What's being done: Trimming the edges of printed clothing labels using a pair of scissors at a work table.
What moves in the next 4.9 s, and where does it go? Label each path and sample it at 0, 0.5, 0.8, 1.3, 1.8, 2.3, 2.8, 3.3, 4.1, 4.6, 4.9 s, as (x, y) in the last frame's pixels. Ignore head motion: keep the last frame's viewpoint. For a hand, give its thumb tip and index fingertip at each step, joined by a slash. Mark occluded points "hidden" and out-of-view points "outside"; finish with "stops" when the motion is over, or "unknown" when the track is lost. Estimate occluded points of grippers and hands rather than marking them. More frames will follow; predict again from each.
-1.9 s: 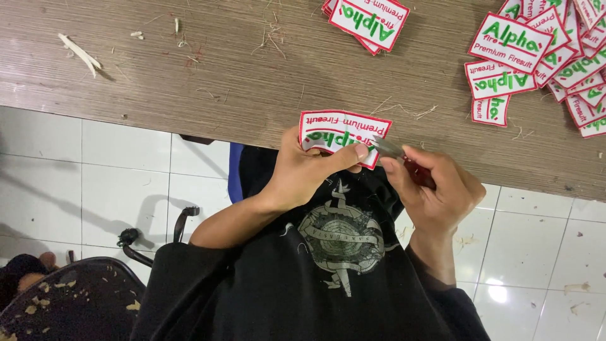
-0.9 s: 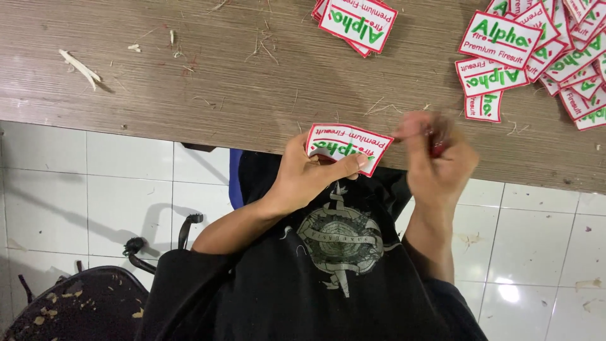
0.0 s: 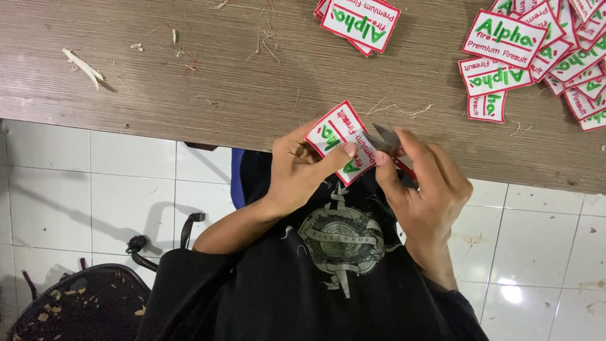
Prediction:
red-bordered Alpha label: (344, 141) (341, 141) (343, 142) (349, 133) (348, 137) (351, 140) (352, 139) (357, 145) (357, 150) stops
red-handled thread snips: (398, 153) (410, 163) (398, 163) (401, 173) (392, 168) (396, 169) (398, 169) (409, 168) (419, 168) (466, 153) (411, 157)
left hand: (353, 147)/(352, 131) (350, 144)/(347, 142) (355, 147)/(354, 141) (341, 139)/(343, 147) (345, 143)/(350, 135) (348, 146)/(352, 131) (348, 147)/(350, 131) (359, 152)/(358, 126) (360, 154)/(359, 128) (350, 154)/(352, 144) (348, 154)/(350, 137)
right hand: (383, 149)/(400, 133) (385, 164)/(416, 147) (377, 158)/(405, 149) (386, 169)/(407, 160) (371, 166)/(394, 155) (377, 168)/(399, 159) (378, 169)/(398, 159) (372, 144)/(381, 139) (383, 155)/(392, 142) (455, 123)/(446, 127) (397, 164)/(415, 135)

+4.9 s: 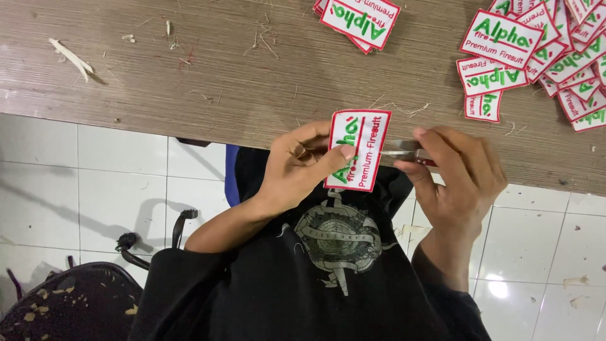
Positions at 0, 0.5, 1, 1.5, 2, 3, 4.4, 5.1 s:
red-bordered Alpha label: (357, 150) (359, 149) (356, 153) (357, 154) (397, 132) (375, 88) (383, 106) (380, 124)
red-handled thread snips: (413, 155) (401, 155) (403, 162) (403, 164) (448, 161) hidden (387, 162) (418, 162)
left hand: (350, 152)/(352, 134) (348, 152)/(352, 132) (350, 154)/(355, 137) (351, 153)/(355, 141) (352, 161)/(352, 123) (346, 117)/(347, 97) (353, 134)/(360, 132) (356, 146)/(367, 137)
right hand: (399, 162)/(418, 133) (393, 154)/(410, 137) (386, 168)/(403, 150) (388, 168)/(402, 156) (417, 131)/(417, 141) (419, 156)/(413, 143) (369, 153)/(399, 151) (409, 158)/(420, 153)

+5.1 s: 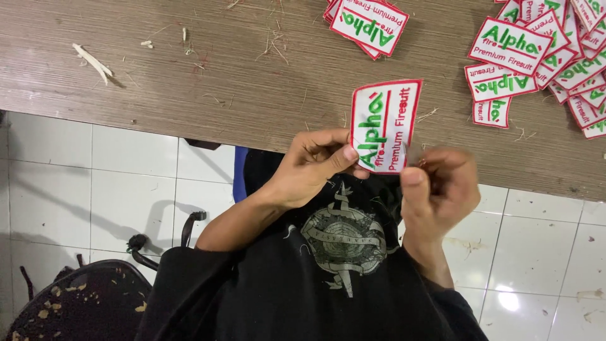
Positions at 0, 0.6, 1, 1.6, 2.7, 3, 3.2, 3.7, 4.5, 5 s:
red-bordered Alpha label: (384, 127) (388, 140) (366, 151) (365, 162) (384, 143) (381, 139) (382, 137) (388, 142) (384, 126) (392, 131)
red-handled thread snips: (422, 165) (442, 159) (395, 153) (397, 166) (427, 157) (398, 165) (397, 162) (407, 166) (401, 165) (411, 160)
left hand: (361, 148)/(372, 140) (352, 149)/(359, 127) (338, 153)/(354, 134) (340, 161)/(357, 153) (346, 143)/(354, 133) (350, 143)/(354, 128) (348, 141)/(353, 128) (359, 138)/(364, 124) (352, 138)/(356, 124) (355, 130)/(361, 119)
right hand: (413, 161)/(424, 156) (442, 166)/(443, 147) (383, 156)/(404, 146) (380, 169)/(396, 155) (412, 157)/(430, 147) (380, 159)/(402, 153) (381, 156)/(400, 155) (384, 164)/(408, 155) (382, 160)/(410, 155) (389, 158)/(416, 150)

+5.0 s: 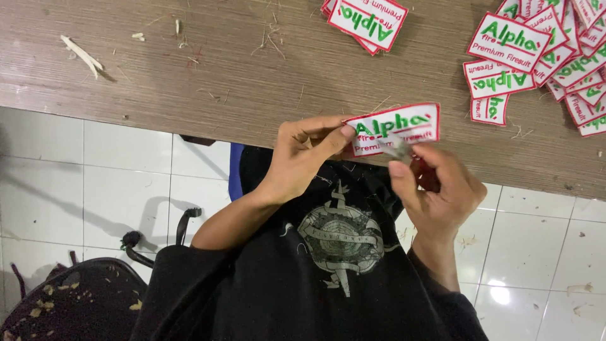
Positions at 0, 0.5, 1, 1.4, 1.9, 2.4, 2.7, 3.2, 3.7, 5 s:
red-bordered Alpha label: (392, 130) (393, 135) (399, 138) (396, 133) (386, 119) (382, 122) (394, 133) (374, 178) (370, 186) (372, 118)
red-handled thread snips: (411, 159) (401, 156) (475, 159) (445, 156) (388, 156) (386, 155) (396, 157) (420, 158) (395, 165) (389, 161)
left hand: (355, 128)/(361, 117) (354, 135)/(360, 124) (315, 101)/(321, 82) (360, 144)/(362, 133) (352, 144)/(359, 135) (352, 147)/(357, 139) (351, 151)/(356, 143) (353, 155)/(361, 153) (356, 161)/(362, 161) (349, 141)/(338, 117)
right hand: (388, 157)/(416, 149) (393, 154)/(410, 156) (412, 142)/(450, 162) (410, 135)/(443, 141) (376, 158)/(393, 148) (376, 157)/(392, 155) (387, 165)/(398, 158) (432, 163)/(405, 157) (380, 158)/(383, 180) (373, 157)/(393, 163)

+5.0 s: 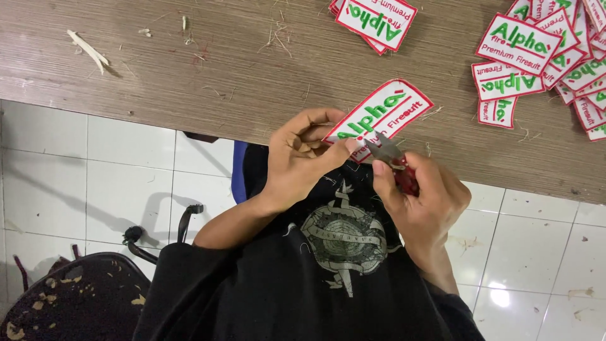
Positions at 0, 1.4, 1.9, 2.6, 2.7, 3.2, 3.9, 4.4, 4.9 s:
red-bordered Alpha label: (380, 118) (368, 134) (379, 132) (376, 132) (376, 133) (381, 139) (382, 139) (382, 148) (374, 142)
red-handled thread snips: (396, 163) (424, 146) (428, 146) (391, 161) (390, 162) (395, 167) (390, 168) (441, 144) (434, 145)
left hand: (356, 142)/(345, 117) (370, 168)/(357, 126) (357, 145)/(360, 135) (353, 144)/(355, 135) (352, 146)/(354, 139) (356, 151)/(360, 146) (358, 152)/(361, 145) (363, 159)/(366, 150) (366, 170)/(351, 85)
right hand: (380, 158)/(400, 164) (389, 136)/(392, 146) (406, 135)/(411, 136) (376, 159)/(396, 164) (375, 162)/(394, 167) (380, 170)/(403, 173) (378, 166)/(396, 174) (407, 143)/(412, 159) (397, 145)/(400, 152)

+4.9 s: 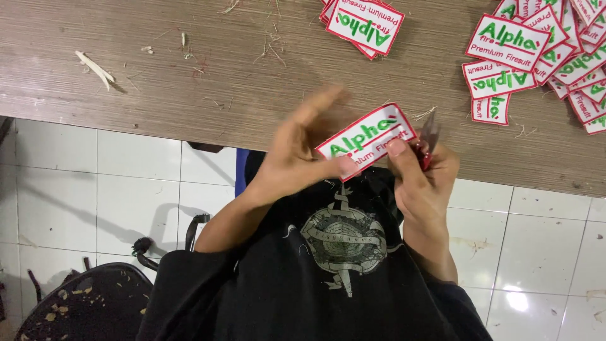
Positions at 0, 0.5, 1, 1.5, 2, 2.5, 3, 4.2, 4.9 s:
red-bordered Alpha label: (366, 142) (369, 150) (367, 146) (389, 131) (339, 107) (344, 109) (403, 94) (573, 45) (573, 45)
red-handled thread snips: (426, 142) (415, 136) (422, 138) (453, 131) (363, 219) (391, 147) (439, 128) (458, 104) (453, 102)
red-bordered Alpha label: (365, 25) (365, 25) (365, 25) (365, 25) (365, 25) (365, 25) (365, 25) (371, 16) (399, 98)
left hand: (357, 169)/(340, 88) (365, 173)/(360, 168) (332, 83)/(336, 78) (303, 107)/(313, 110) (330, 112)/(336, 123) (334, 115)/(339, 122) (378, 193)/(378, 184) (383, 41)/(345, 30) (358, 71)/outside
right hand: (390, 144)/(394, 151) (383, 135)/(396, 128) (402, 130)/(401, 134) (423, 117)/(427, 125) (371, 217)/(343, 190) (369, 153)/(375, 156) (411, 117)/(398, 137) (437, 97)/(423, 83) (426, 100)/(424, 112)

